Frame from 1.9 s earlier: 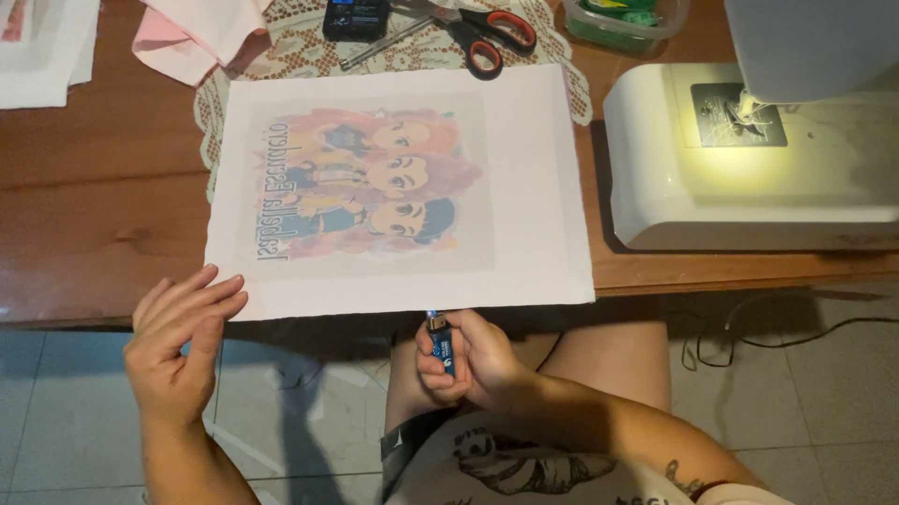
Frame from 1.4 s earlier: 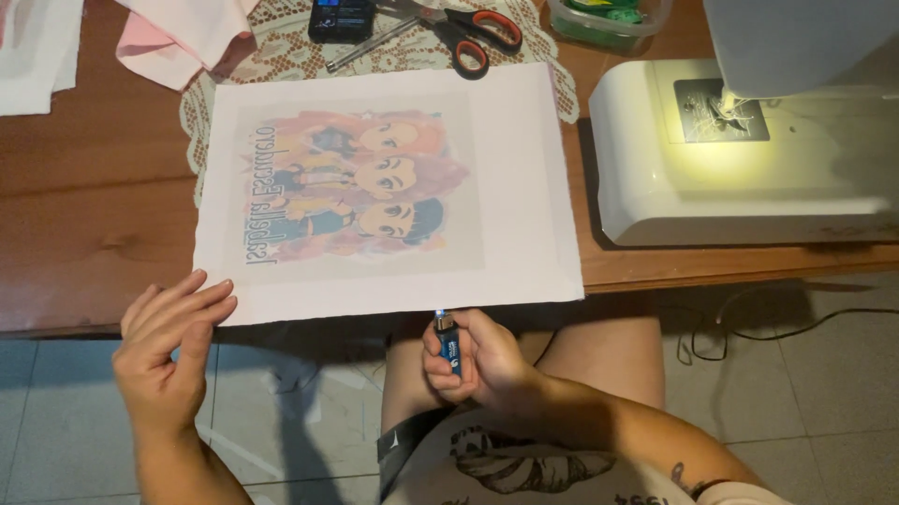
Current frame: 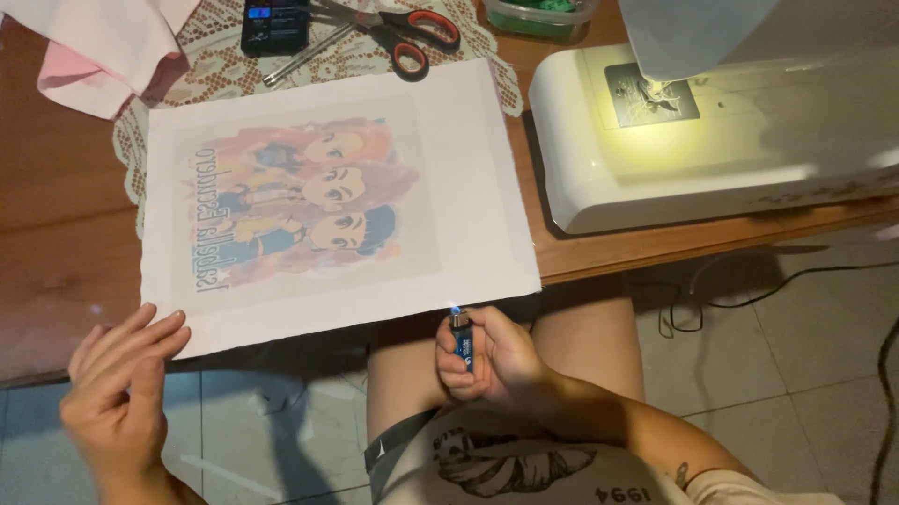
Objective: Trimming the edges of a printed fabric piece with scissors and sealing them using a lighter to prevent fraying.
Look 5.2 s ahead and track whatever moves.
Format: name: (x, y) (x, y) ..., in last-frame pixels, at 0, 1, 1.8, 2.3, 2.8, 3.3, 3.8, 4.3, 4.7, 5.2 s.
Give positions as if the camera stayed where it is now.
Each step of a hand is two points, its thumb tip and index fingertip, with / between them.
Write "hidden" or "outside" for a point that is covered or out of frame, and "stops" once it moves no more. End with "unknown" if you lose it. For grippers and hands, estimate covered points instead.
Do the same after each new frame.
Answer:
white fabric with cartoon print: (334, 205) (334, 205) (334, 205) (334, 205) (334, 205) (334, 205) (334, 205) (334, 205) (345, 223) (303, 215)
blue lighter: (462, 339) (494, 329) (531, 319) (515, 321) (501, 327) (487, 328) (473, 330) (434, 371) (464, 258) (365, 174)
left hand: (152, 346)/(184, 335) (150, 338)/(181, 331) (148, 341)/(176, 332) (148, 341)/(174, 331) (155, 339)/(178, 331) (162, 341)/(186, 333) (169, 343)/(193, 334) (159, 350)/(185, 340) (254, 306)/(248, 245) (297, 346)/(283, 301)
right hand: (461, 315)/(455, 348) (497, 307)/(490, 337) (532, 304)/(522, 329) (518, 304)/(508, 330) (498, 311)/(487, 339) (472, 324)/(464, 352) (443, 342)/(443, 368) (420, 375)/(426, 395) (444, 262)/(475, 245) (340, 195)/(381, 159)

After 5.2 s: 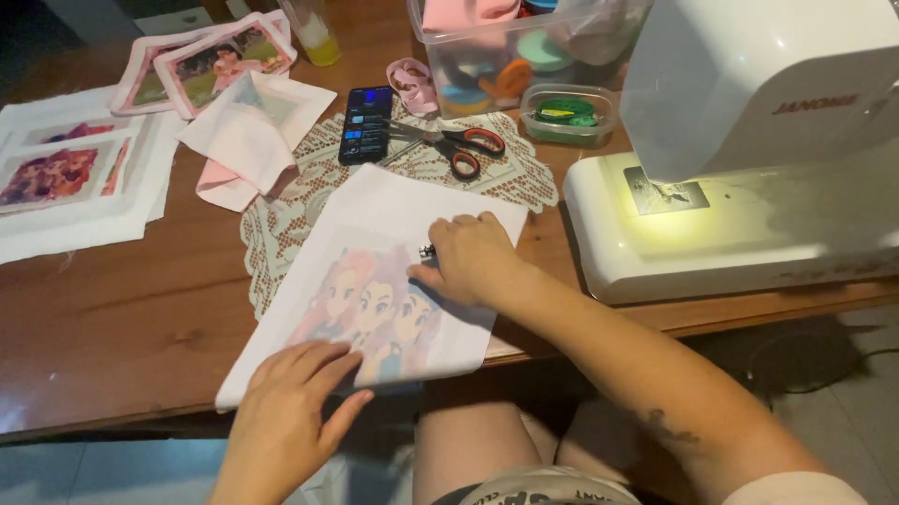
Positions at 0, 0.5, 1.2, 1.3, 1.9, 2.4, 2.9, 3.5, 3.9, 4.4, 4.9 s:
white fabric with cartoon print: (377, 286) (421, 257) (441, 247) stops
blue lighter: (428, 254) (496, 272) (544, 412) (532, 412) (410, 422) (370, 423) (375, 419) (386, 417) (396, 416) (408, 414) (419, 412)
left hand: (370, 394)/(362, 355) (471, 300)/(474, 259) (412, 287)/(421, 241) (383, 292)/(393, 246) (362, 302)/(366, 259) (355, 299)/(356, 260) (353, 297)/(356, 258) (353, 296)/(356, 258) (357, 301)/(357, 257) stops
right hand: (408, 271)/(441, 242) (460, 289)/(477, 281) (542, 422)/(530, 425) (528, 421)/(518, 431) (393, 401)/(405, 439) (358, 404)/(366, 438) (368, 397)/(368, 434) (377, 390)/(378, 431) (387, 389)/(386, 431) (400, 388)/(399, 428) (410, 386)/(409, 426)

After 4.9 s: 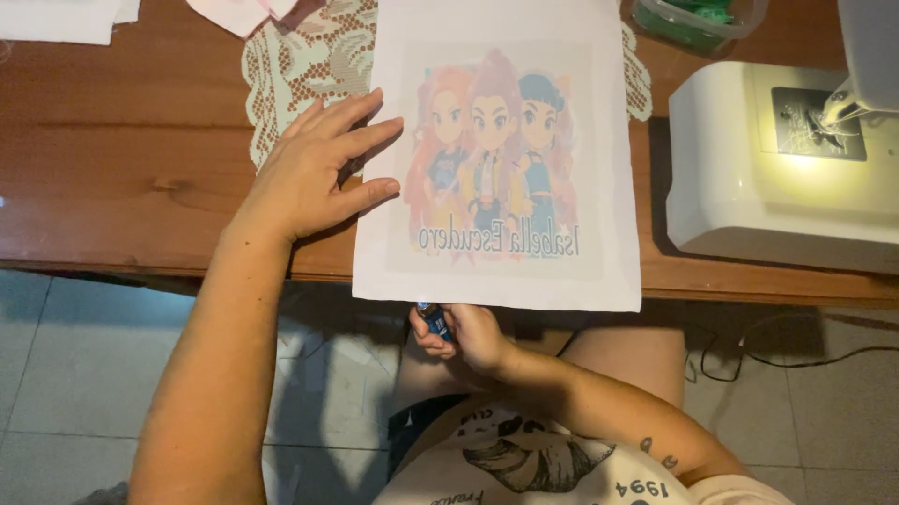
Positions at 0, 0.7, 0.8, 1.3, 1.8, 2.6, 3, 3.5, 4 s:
blue lighter: (435, 321) (450, 322) (454, 322) (469, 323) (480, 324) (507, 326) (517, 328) (531, 328) (541, 332)
right hand: (430, 292)/(423, 334) (446, 297)/(440, 335) (449, 298)/(443, 335) (467, 294)/(458, 336) (478, 301)/(470, 337) (506, 306)/(496, 339) (516, 314)/(506, 339) (535, 312)/(522, 340) (546, 318)/(534, 345)

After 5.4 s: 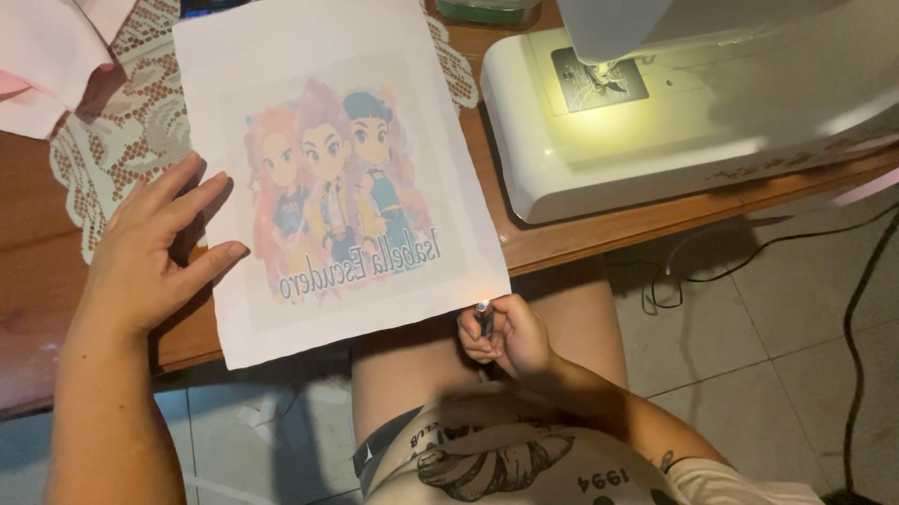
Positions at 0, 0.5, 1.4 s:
white fabric with cartoon print: (332, 175) (332, 175) (255, 200)
blue lighter: (485, 320) (504, 315) (560, 314)
left hand: (237, 250)/(223, 181) (240, 256)/(234, 190) (346, 231)/(332, 168)
right hand: (489, 305)/(479, 337) (507, 297)/(498, 331) (560, 302)/(553, 330)

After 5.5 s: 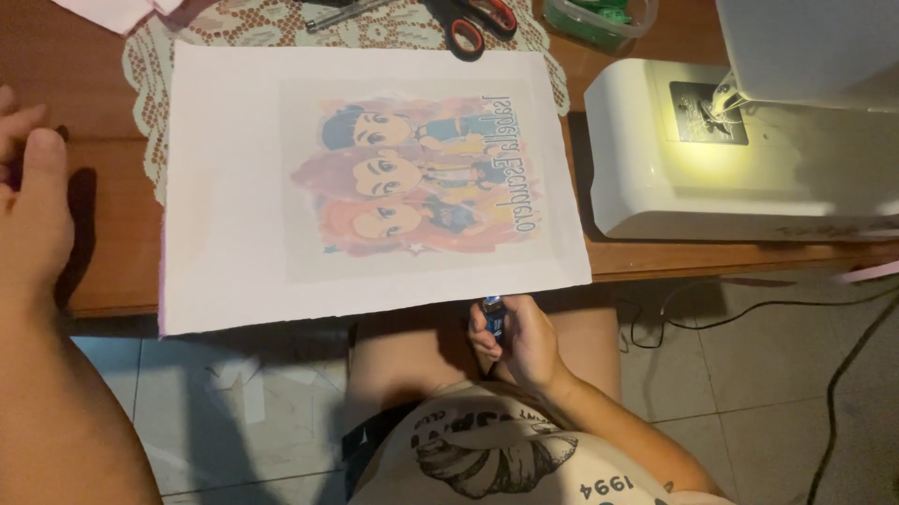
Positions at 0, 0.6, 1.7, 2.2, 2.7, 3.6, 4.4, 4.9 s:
blue lighter: (494, 317) (475, 320) (439, 326) (428, 328) (416, 329) (397, 331) (375, 335) (361, 336)
left hand: (42, 137)/(43, 112) (42, 137)/(37, 113) (41, 134)/(41, 111) (41, 134)/(40, 112) (40, 133)/(36, 107) (33, 132)/(36, 108) (25, 131)/(31, 106) (21, 131)/(25, 104)
right hand: (498, 297)/(479, 326) (484, 299)/(459, 330) (446, 299)/(425, 332) (433, 300)/(411, 333) (423, 301)/(399, 334) (403, 303)/(382, 338) (381, 307)/(358, 342) (367, 311)/(341, 343)

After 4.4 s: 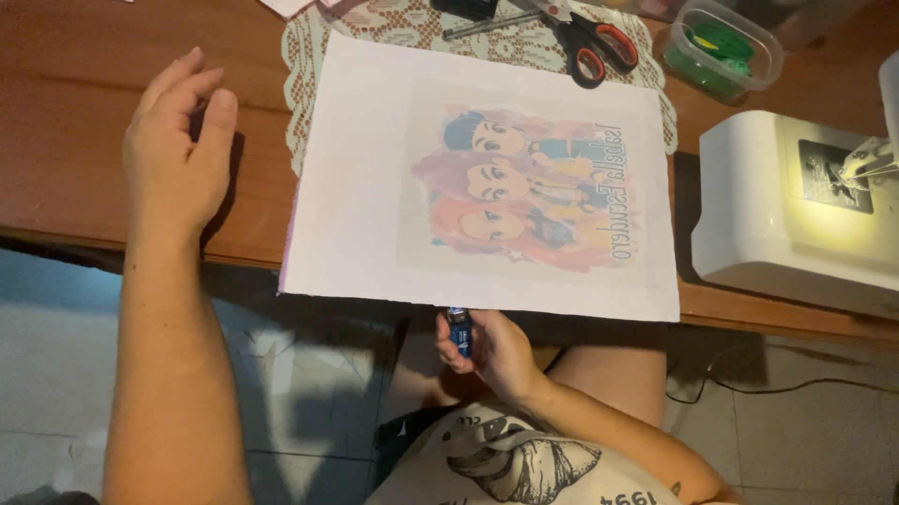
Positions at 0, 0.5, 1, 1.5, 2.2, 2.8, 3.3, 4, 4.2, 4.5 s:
blue lighter: (459, 334) (447, 332) (433, 331) (421, 329) (398, 328) (382, 327) (365, 326) (343, 327) (338, 327) (325, 326)
right hand: (469, 308)/(442, 337) (456, 309)/(427, 334) (444, 309)/(412, 333) (432, 307)/(399, 331) (407, 303)/(378, 331) (390, 302)/(361, 330) (375, 299)/(344, 329) (354, 297)/(320, 328) (346, 296)/(315, 327) (335, 298)/(302, 330)

